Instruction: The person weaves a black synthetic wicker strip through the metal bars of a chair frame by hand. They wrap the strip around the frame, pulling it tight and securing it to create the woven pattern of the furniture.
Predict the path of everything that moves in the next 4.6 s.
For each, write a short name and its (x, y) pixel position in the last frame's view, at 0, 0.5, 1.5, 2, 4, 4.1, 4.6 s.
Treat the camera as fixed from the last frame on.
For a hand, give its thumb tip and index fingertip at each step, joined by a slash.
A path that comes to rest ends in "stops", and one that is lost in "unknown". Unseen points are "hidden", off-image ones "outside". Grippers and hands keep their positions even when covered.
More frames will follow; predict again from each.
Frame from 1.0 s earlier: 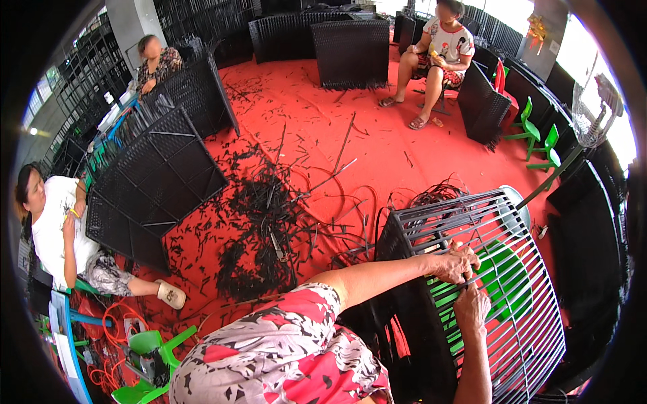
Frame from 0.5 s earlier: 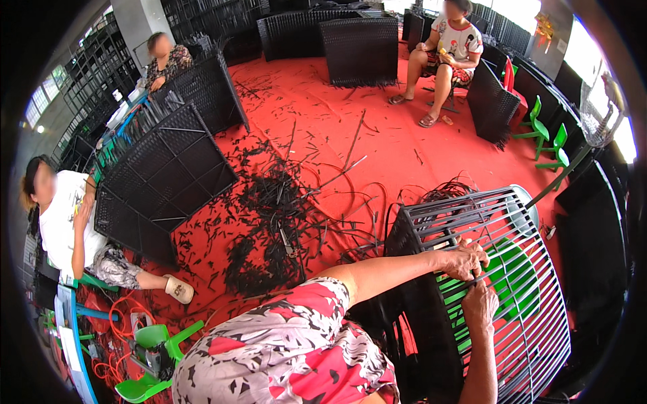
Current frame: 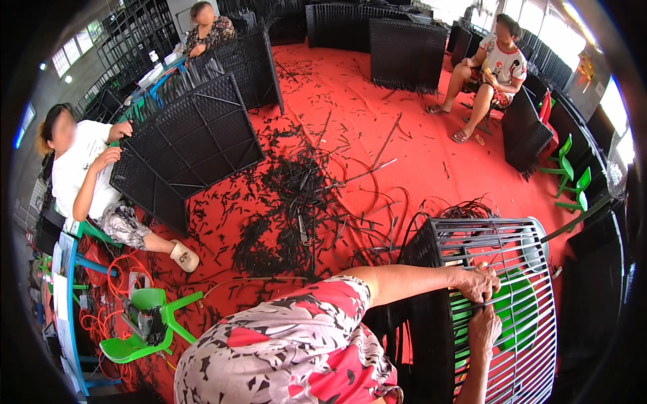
black synthetic wicker strip: (482, 304) (481, 303) (465, 271) (472, 282) (485, 269) (485, 269) (487, 260)
left hand: (478, 306)/(482, 305) (477, 304)/(482, 304) (461, 278)/(462, 276) (466, 284)/(473, 282) (488, 263)/(485, 260) (488, 262)/(485, 259) (485, 255)/(490, 248)
right hand: (483, 308)/(485, 310) (483, 308)/(485, 310) (466, 289)/(468, 290) (472, 286)/(475, 288) (492, 271)/(490, 266) (489, 270)/(487, 264) (486, 269)/(483, 270)

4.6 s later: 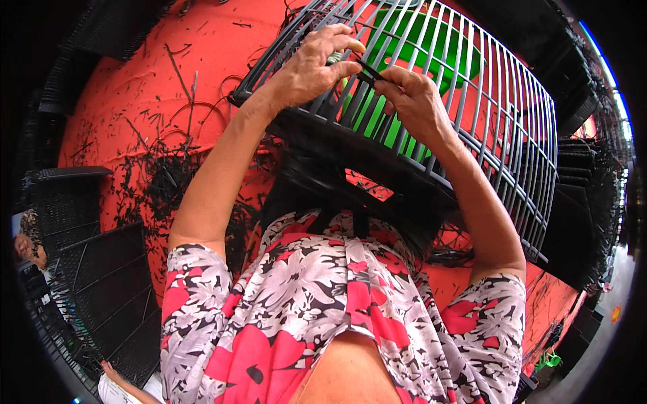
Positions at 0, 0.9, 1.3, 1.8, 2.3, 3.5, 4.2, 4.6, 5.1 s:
black synthetic wicker strip: (368, 72) (377, 79) (383, 84) (368, 77) hidden (362, 68) (355, 73) (354, 73) hidden
left hand: (359, 69)/(362, 56) (358, 67)/(353, 56) (387, 81)/(388, 71) (366, 84)/(364, 81) (389, 75)/(386, 57) (335, 77)/(337, 66) (351, 73)/(351, 70) stops
right hand: (376, 81)/(376, 84) (386, 72)/(389, 82) (377, 79)/(396, 92) (374, 82)/(382, 91) (377, 83)/(385, 94) (362, 63)/(363, 73) (361, 71)/(367, 79) (360, 80)/(367, 76) (327, 359)/(283, 368)

